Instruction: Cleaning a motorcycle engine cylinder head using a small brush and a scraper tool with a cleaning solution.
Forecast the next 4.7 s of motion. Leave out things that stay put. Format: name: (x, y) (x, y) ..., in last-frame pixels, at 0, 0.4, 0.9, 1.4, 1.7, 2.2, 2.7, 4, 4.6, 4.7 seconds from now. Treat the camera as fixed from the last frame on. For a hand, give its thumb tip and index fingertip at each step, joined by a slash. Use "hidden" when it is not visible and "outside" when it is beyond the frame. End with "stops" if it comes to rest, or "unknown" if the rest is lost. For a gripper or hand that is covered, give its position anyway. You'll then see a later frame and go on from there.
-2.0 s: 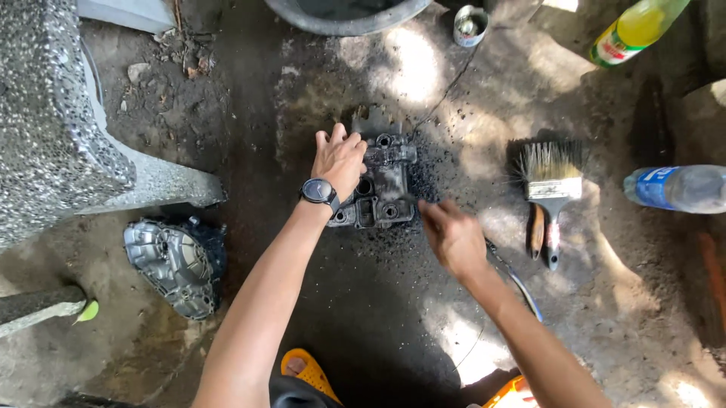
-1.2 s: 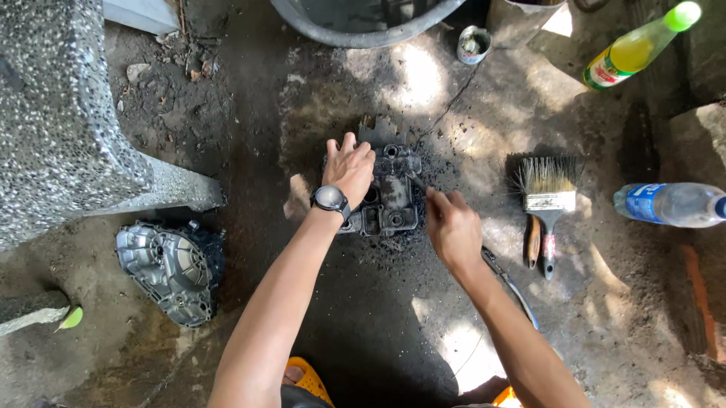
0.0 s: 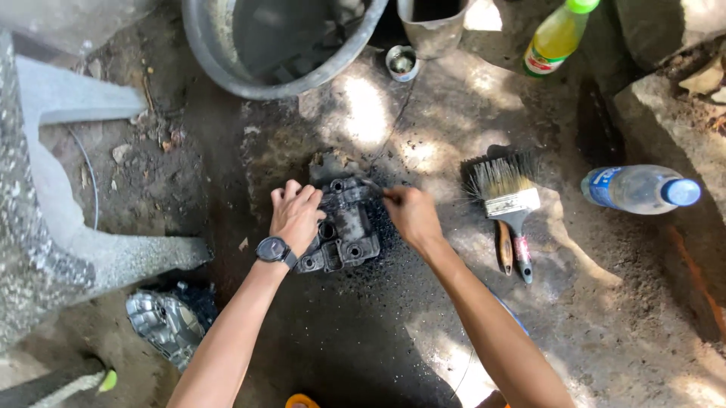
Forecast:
grey metal cylinder head cover: (336, 226) (340, 222) (341, 219) (343, 220) (346, 222) (342, 242) (349, 243) (377, 228) (382, 223) (386, 219)
small dark long-handled scrub brush: (399, 204) (395, 198) (398, 213) (399, 218) (420, 246) (410, 242) (415, 224) (457, 227) (420, 241) (411, 237)
left hand: (319, 213)/(318, 199) (321, 210)/(319, 193) (324, 207)/(321, 189) (325, 207)/(324, 191) (329, 207)/(323, 194) (309, 251)/(296, 247) (338, 251)/(337, 256) (311, 350)/(306, 337) (354, 242)/(344, 235) (359, 240)/(349, 233)
right hand: (388, 201)/(385, 191) (383, 191)/(381, 182) (394, 210)/(395, 201) (394, 212)/(395, 205) (409, 242)/(408, 230) (393, 240)/(391, 232) (419, 236)/(392, 221) (445, 232)/(447, 224) (395, 240)/(393, 231) (396, 239)/(380, 226)

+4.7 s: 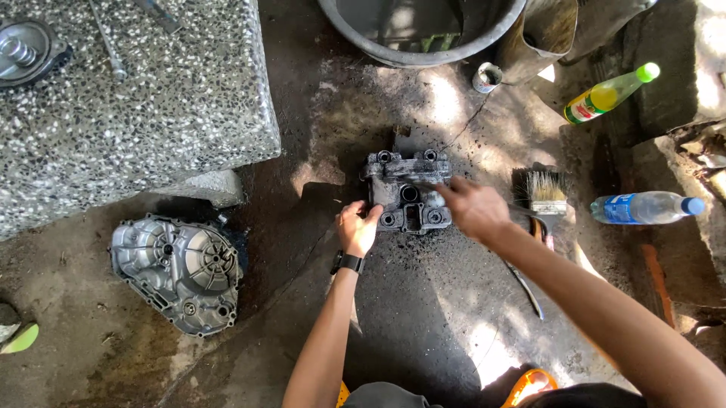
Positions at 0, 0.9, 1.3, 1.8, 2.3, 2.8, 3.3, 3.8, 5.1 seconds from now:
grey metal cylinder head cover: (408, 192) (410, 185) (408, 185) (412, 185) (414, 185) (412, 185) (414, 184) (412, 184) (424, 180)
small dark long-handled scrub brush: (459, 195) (466, 176) (472, 178) (472, 183) (485, 177) (466, 177) (476, 177) (446, 177) (458, 180)
left hand: (377, 206)/(361, 201) (384, 202)/(375, 208) (384, 202)/(376, 205) (386, 202)/(378, 205) (388, 201)/(379, 205) (388, 201)/(380, 202) (388, 201)/(377, 201) (389, 202)/(377, 202) (421, 198)/(395, 189)
right hand: (446, 195)/(427, 185) (454, 178)/(448, 174) (454, 173)/(450, 169) (454, 176)/(450, 168) (461, 178)/(456, 169) (447, 179)/(441, 172) (450, 174)/(446, 169) (426, 172)/(423, 165) (434, 173)/(428, 163)

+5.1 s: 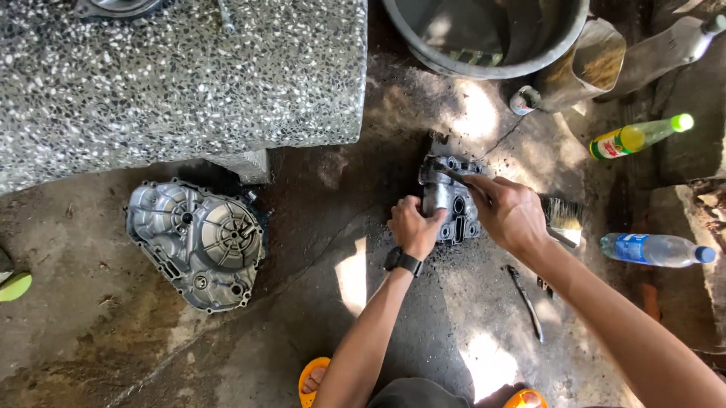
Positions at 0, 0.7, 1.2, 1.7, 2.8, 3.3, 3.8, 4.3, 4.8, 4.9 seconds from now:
grey metal cylinder head cover: (449, 197) (448, 206) (450, 210) stops
small dark long-handled scrub brush: (493, 199) (497, 202) (500, 200) (514, 207) (506, 201) (530, 206) (510, 199) (512, 209) (528, 199) (528, 196)
left hand: (445, 213)/(420, 201) (444, 218)/(424, 209) (448, 223)/(426, 212) stops
right hand: (472, 190)/(466, 179) (476, 190)/(463, 183) (475, 188)/(462, 179) (491, 192)/(474, 184) (479, 182)/(474, 179) (498, 189)/(494, 185) (489, 189)/(480, 184) (485, 195)/(478, 186) (500, 189)/(493, 181) (497, 185)/(490, 178)

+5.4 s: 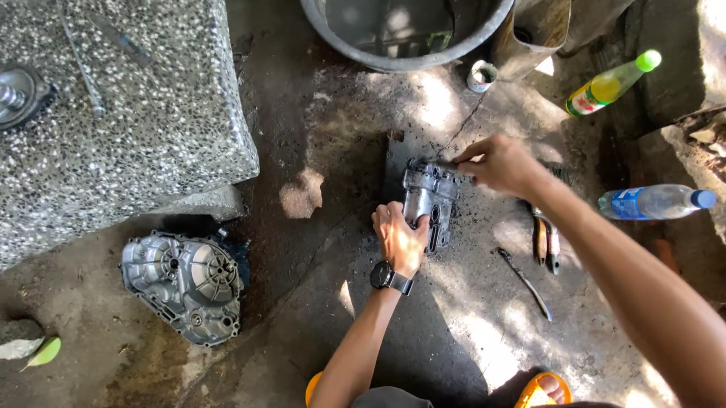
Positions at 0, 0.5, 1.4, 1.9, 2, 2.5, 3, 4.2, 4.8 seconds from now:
grey metal cylinder head cover: (429, 202) (431, 203) (430, 201) (427, 198) (427, 198) (428, 197) (429, 199) (425, 192) (424, 188)
small dark long-handled scrub brush: (493, 172) (503, 190) (496, 174) (493, 169) (493, 169) (496, 172) (494, 179) (486, 196) (481, 198)
right hand: (464, 169)/(460, 166) (474, 184)/(467, 174) (466, 167)/(459, 162) (458, 167)/(452, 161) (464, 166)/(457, 159) (465, 170)/(457, 163) (460, 174)/(454, 169) (456, 198)/(445, 183) (446, 190)/(437, 180)

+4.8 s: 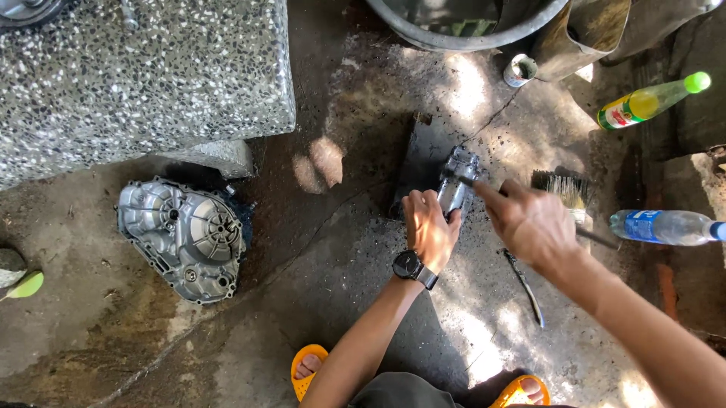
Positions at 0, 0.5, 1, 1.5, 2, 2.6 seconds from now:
grey metal cylinder head cover: (456, 185) (456, 186) (460, 190) (461, 188) (461, 189) (471, 200)
small dark long-handled scrub brush: (522, 206) (523, 206) (530, 190) (533, 192) (533, 192) (557, 216)
right hand: (485, 192)/(477, 179) (488, 190)/(478, 173) (498, 169)/(493, 164) (498, 181)/(494, 167) (492, 181)/(485, 166) (530, 203)/(523, 188)

